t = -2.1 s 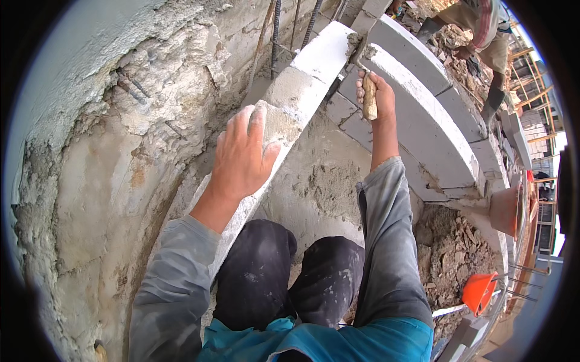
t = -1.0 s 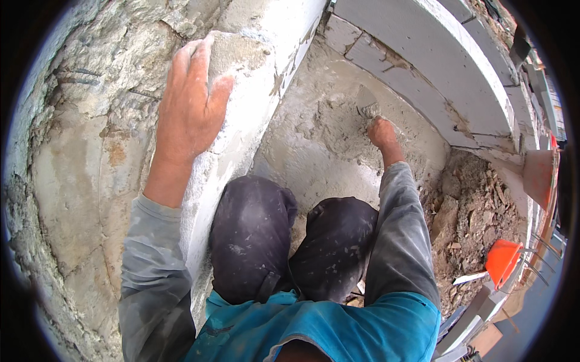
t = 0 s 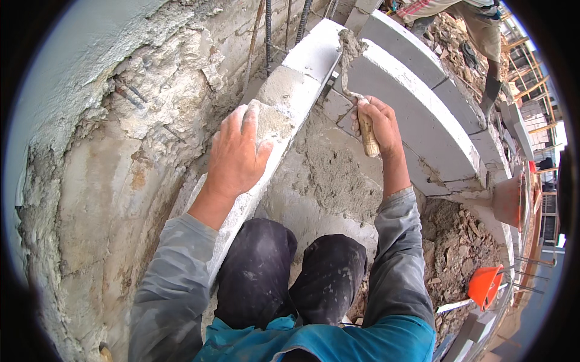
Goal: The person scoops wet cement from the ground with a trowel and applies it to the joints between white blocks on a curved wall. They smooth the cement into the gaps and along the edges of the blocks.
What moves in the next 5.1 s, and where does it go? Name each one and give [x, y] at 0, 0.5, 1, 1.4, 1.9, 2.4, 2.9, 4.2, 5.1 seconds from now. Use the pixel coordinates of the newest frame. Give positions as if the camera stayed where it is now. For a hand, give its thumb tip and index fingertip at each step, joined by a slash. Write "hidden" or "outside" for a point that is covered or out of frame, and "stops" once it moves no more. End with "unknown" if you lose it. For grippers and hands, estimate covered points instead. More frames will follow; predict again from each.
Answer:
wooden-handled metal trowel: [351, 92] [359, 63] [375, 63] [373, 66] [355, 49] [359, 108] [363, 228] [353, 69] [367, 61]
left hand: [268, 143]/[252, 105] [270, 143]/[250, 107] [272, 140]/[252, 103] [272, 141]/[253, 106] [268, 142]/[253, 106] [270, 142]/[253, 106] [256, 134]/[246, 102] [266, 140]/[250, 104] [272, 140]/[254, 106]
right hand: [361, 103]/[353, 105] [367, 66]/[354, 67] [382, 68]/[368, 65] [376, 69]/[365, 69] [361, 51]/[351, 53] [372, 121]/[361, 123] [363, 237]/[365, 239] [364, 77]/[353, 79] [377, 62]/[364, 64]

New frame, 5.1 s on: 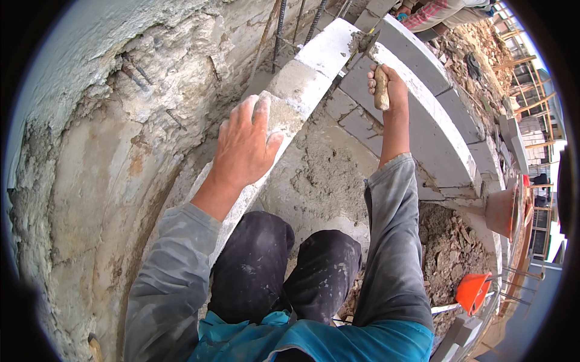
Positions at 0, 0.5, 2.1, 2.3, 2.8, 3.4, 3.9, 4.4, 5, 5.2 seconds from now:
wooden-handled metal trowel: [375, 63] [373, 45] [322, 135] [326, 139] [360, 75] [366, 64] [374, 59] [351, 138] [346, 139] [339, 140]
right hand: [385, 66]/[372, 66] [382, 53]/[368, 51] [318, 142]/[321, 144] [325, 147]/[325, 148] [373, 85]/[361, 84] [382, 68]/[365, 64] [383, 64]/[369, 60] [348, 153]/[352, 147] [341, 153]/[345, 151] [330, 151]/[334, 155]

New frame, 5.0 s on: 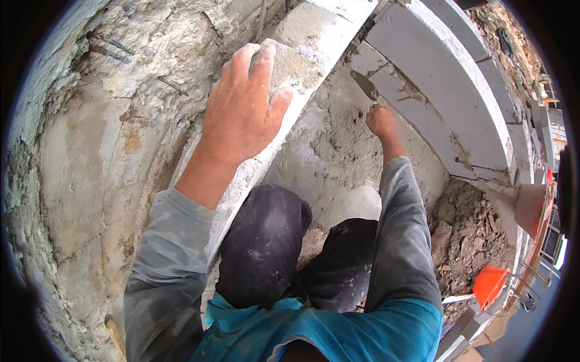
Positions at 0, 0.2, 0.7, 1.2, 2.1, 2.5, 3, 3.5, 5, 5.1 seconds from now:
wooden-handled metal trowel: [374, 100] [367, 101] [333, 101] [386, 56] [401, 10] [401, 4] [412, 12] [405, 12] [400, 26] [395, 33]
right hand: [369, 115]/[373, 112] [357, 112]/[362, 117] [331, 103]/[331, 108] [383, 67]/[377, 68] [416, 17]/[394, 10] [423, 16]/[397, 6] [429, 21]/[407, 10] [424, 24]/[401, 14] [414, 35]/[395, 28] [413, 42]/[394, 36]

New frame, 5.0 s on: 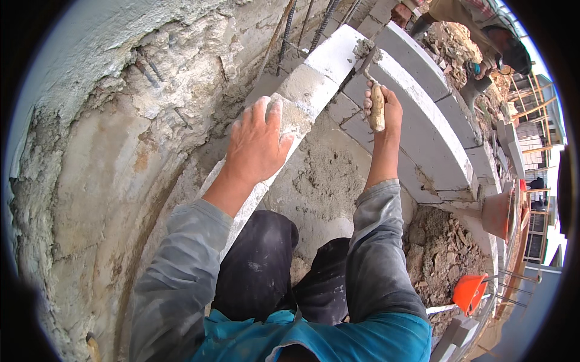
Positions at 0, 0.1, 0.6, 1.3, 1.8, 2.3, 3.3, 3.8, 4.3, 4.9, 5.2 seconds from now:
wooden-handled metal trowel: [371, 80] [366, 86] [359, 87] [366, 78] [387, 66] [355, 162] [343, 161] [307, 168] [360, 125] [362, 64] [378, 68]
left hand: [285, 133]/[274, 100] [285, 134]/[274, 100] [285, 133]/[275, 99] [284, 134]/[274, 100] [286, 134]/[276, 100] [283, 129]/[273, 96] [308, 81]/[286, 52] [311, 83]/[291, 55] [308, 91]/[289, 60] [313, 92]/[296, 63] [315, 92]/[297, 62]
right hand: [381, 86]/[367, 81] [380, 92]/[365, 88] [366, 97]/[356, 97] [374, 89]/[362, 79] [397, 71]/[382, 65] [353, 169]/[349, 171] [342, 172]/[343, 169] [310, 174]/[310, 177] [356, 140]/[352, 137] [348, 72]/[349, 71] [356, 74]/[360, 74]

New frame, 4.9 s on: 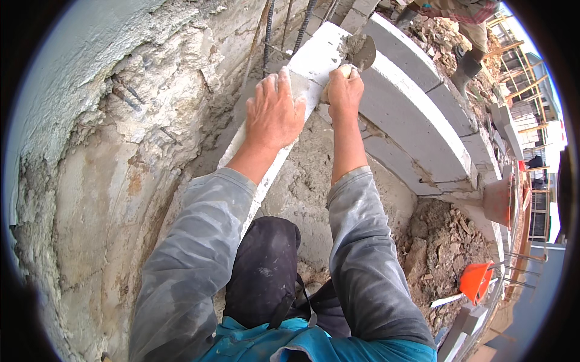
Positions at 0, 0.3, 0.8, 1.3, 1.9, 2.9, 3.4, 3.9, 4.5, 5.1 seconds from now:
wooden-handled metal trowel: [350, 63] [366, 65] [350, 55] [358, 57] [344, 111] [306, 164] [322, 163] [361, 66] [366, 83] [375, 200]
left hand: [300, 99]/[280, 69] [302, 98]/[281, 68] [296, 98]/[276, 69] [298, 99]/[277, 69] [298, 98]/[278, 69] [299, 95]/[281, 65] [295, 95]/[276, 66] [301, 97]/[280, 69] [299, 96]/[279, 68] [289, 91]/[273, 65]
right hand: [336, 73]/[337, 71] [344, 74]/[348, 74] [352, 62]/[344, 61] [373, 68]/[359, 59] [349, 122]/[345, 117] [302, 174]/[306, 174] [324, 174]/[320, 169] [342, 78]/[350, 70] [356, 104]/[369, 91] [362, 204]/[367, 207]

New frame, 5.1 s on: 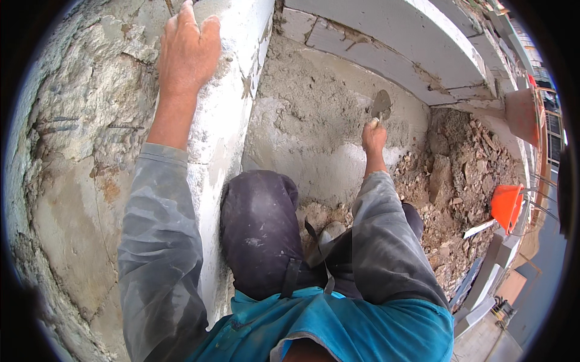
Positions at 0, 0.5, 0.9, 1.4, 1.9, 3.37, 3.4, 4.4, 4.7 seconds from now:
wooden-handled metal trowel: [378, 116] [342, 138] [307, 167] [284, 147] outside [320, 31] [318, 33] [306, 64] [328, 87]
left hand: [207, 23]/[182, 7] [199, 17]/[176, 5] [206, 13]/[187, 5] [208, 20]/[181, 6] [220, 22]/[189, 6] [224, 21]/[192, 7] [223, 22]/[190, 8] stops
right hand: [364, 123]/[371, 125] [339, 151]/[344, 147] [308, 175]/[312, 168] [288, 159]/[290, 161] outside [315, 46]/[324, 42] [314, 43]/[323, 40] [312, 78]/[315, 78] [342, 96]/[342, 90]

